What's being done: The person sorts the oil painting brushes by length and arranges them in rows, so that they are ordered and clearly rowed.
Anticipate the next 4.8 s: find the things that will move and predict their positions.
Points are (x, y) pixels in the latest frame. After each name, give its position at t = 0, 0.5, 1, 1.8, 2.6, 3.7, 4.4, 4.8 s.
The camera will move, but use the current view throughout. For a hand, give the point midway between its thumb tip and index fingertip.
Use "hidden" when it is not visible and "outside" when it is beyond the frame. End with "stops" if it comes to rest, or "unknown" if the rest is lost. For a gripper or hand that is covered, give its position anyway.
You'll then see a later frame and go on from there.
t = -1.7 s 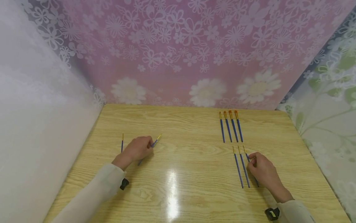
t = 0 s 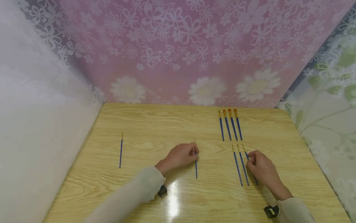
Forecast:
thin blue paintbrush: (196, 159) (214, 163) (231, 167) stops
left hand: (202, 155) (220, 160) (236, 164) (238, 162) (237, 162) (197, 150) (164, 143) (149, 142)

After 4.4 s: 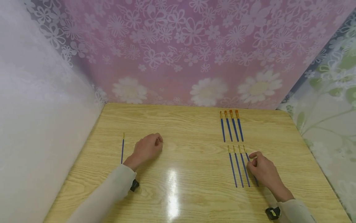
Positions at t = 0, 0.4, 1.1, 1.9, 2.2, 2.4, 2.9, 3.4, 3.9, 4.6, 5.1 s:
thin blue paintbrush: (123, 150) (123, 150) (120, 154) (119, 151) (122, 149) (122, 149) (123, 150) (126, 148) (141, 145) (163, 149) (182, 152)
left hand: (166, 143) (151, 142) (130, 146) (125, 147) (127, 148) (127, 149) (127, 149) (135, 146) (149, 142) (171, 146) (189, 149)

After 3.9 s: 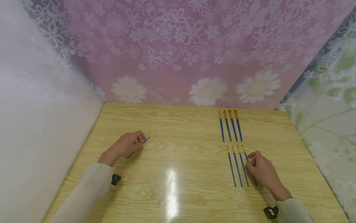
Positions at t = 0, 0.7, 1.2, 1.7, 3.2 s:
thin blue paintbrush: (140, 145) (163, 149) (182, 152) (198, 156) (226, 166)
left hand: (148, 142) (170, 146) (189, 149) (204, 153) (231, 163)

